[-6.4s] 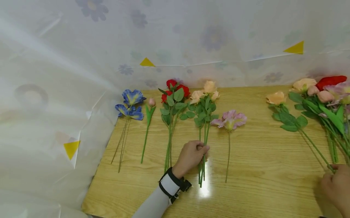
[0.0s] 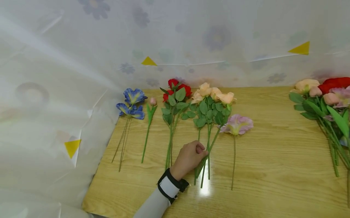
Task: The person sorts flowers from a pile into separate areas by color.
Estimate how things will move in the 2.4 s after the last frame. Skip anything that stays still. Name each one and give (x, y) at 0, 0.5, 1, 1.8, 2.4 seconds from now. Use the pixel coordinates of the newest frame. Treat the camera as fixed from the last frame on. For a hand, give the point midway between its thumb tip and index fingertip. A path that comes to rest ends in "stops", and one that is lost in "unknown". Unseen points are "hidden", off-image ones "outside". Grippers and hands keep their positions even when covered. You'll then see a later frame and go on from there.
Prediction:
pink tulip: (342, 125) (348, 115) outside (214, 103) (202, 108)
left hand: (208, 151) (209, 147) (219, 144) (238, 139) (221, 136)

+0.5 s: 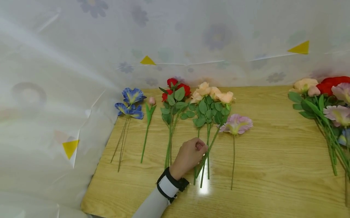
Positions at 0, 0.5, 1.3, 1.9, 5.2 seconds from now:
pink tulip: (347, 115) outside (214, 103) (202, 108) (155, 127)
peach rose: (320, 117) (320, 117) (320, 117) (320, 117) (343, 91)
left hand: (209, 147) (219, 144) (238, 139) (221, 135) (168, 131)

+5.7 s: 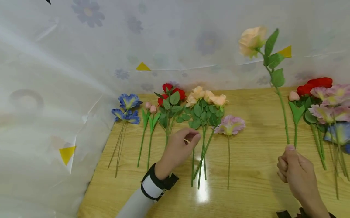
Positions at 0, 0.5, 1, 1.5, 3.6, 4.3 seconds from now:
peach rose: (276, 87) (227, 95) (212, 106) (211, 97) (199, 119) (209, 123)
left hand: (201, 135) (232, 140) (235, 139) (224, 136) (205, 147) (204, 152)
right hand: (290, 158) (249, 160) (234, 163) (252, 149) (323, 159) unknown

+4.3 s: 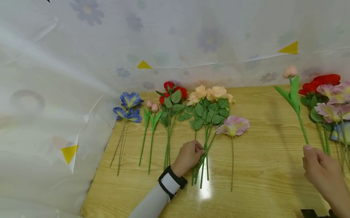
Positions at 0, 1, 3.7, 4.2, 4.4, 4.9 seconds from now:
pink tulip: hidden (230, 115) (151, 129) stops
pink iris: (339, 99) (339, 99) hidden hidden hidden (335, 83)
left hand: (205, 151) (233, 145) (151, 142) (151, 141) (151, 141) (151, 138)

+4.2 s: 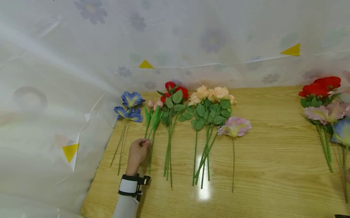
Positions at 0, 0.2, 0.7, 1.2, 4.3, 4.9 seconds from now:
pink iris: hidden hidden (338, 85) (276, 83) (236, 124) (241, 121)
left hand: (152, 141) (152, 141) (152, 138) (186, 131) (236, 162) (236, 159)

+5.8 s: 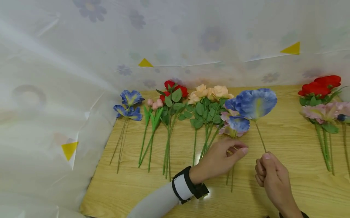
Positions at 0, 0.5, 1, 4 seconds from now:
blue iris: (255, 120) (233, 124) (208, 114) (120, 133)
left hand: (249, 149) (248, 151) (223, 136) (127, 147)
right hand: (268, 165) (245, 162) (264, 154) outside

